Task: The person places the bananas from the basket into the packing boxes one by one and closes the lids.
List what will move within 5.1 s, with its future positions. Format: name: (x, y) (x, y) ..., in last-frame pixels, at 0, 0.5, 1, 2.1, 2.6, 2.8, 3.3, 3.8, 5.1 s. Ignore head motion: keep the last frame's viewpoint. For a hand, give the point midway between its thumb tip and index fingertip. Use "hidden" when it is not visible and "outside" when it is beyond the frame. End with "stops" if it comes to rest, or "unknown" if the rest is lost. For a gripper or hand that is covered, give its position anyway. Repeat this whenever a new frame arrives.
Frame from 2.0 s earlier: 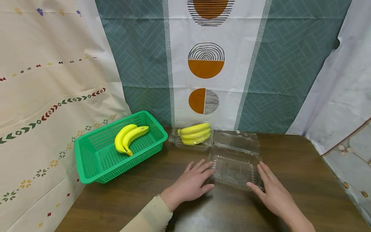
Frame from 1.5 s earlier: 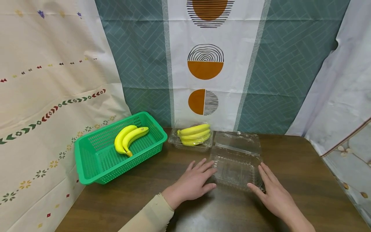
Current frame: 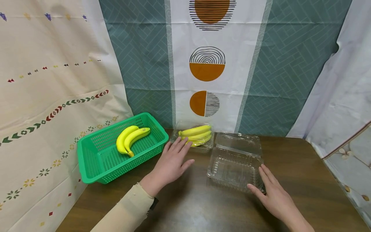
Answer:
left hand: (191, 152) (182, 144) (173, 138) (158, 128) (151, 125) (149, 124) (144, 122) (141, 120) (131, 124)

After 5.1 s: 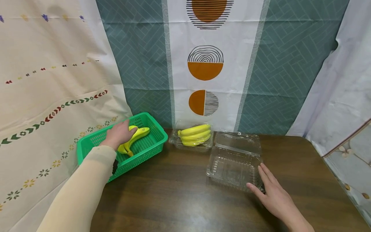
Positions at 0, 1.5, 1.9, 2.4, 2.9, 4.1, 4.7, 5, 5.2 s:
left hand: (130, 124) (125, 130) (129, 131) (129, 132) (128, 133) (128, 133) (128, 130) (128, 128) (128, 125)

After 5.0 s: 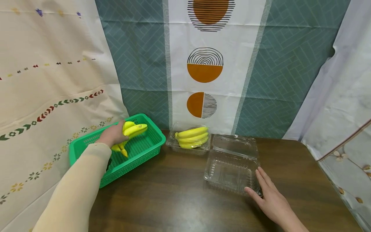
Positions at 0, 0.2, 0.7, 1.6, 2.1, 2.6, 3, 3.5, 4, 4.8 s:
bunch of two yellow bananas: (128, 134) (128, 132) (127, 127) (132, 121) (142, 120) (154, 119) (163, 120) (173, 123) (183, 125) (201, 130)
left hand: (124, 129) (124, 126) (123, 123) (126, 117) (136, 115) (148, 115) (157, 117) (167, 119) (177, 121) (196, 126)

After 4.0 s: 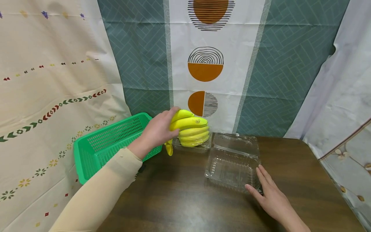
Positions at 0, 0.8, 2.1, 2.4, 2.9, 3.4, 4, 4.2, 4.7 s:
bunch of two yellow bananas: (183, 123) (202, 128) (225, 142) (229, 145) (233, 150) (234, 155) (235, 157) (235, 158) (235, 161)
left hand: (177, 120) (196, 125) (220, 138) (225, 141) (230, 146) (232, 151) (233, 153) (233, 154) (234, 158)

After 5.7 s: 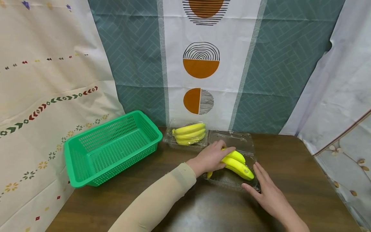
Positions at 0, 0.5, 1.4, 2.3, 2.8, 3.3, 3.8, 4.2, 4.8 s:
left hand: (230, 158) (232, 159) (235, 161) (232, 154) (223, 147) (221, 150) (221, 149) (220, 148) (220, 146)
right hand: (247, 174) (250, 176) (253, 176) (255, 168) (255, 161) (254, 158) (255, 158) stops

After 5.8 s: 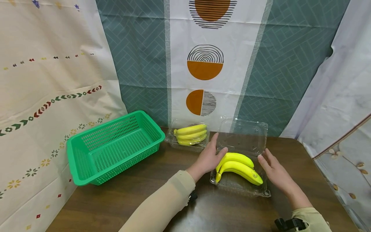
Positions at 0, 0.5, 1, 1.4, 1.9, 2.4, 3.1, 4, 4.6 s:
clear plastic clamshell box: (241, 158) (242, 158) (242, 159) (242, 160) (242, 160) (243, 161) (243, 163) stops
right hand: (261, 153) (264, 151) (267, 150) (269, 149) (270, 149) (273, 149) (275, 153) (275, 159) (274, 156)

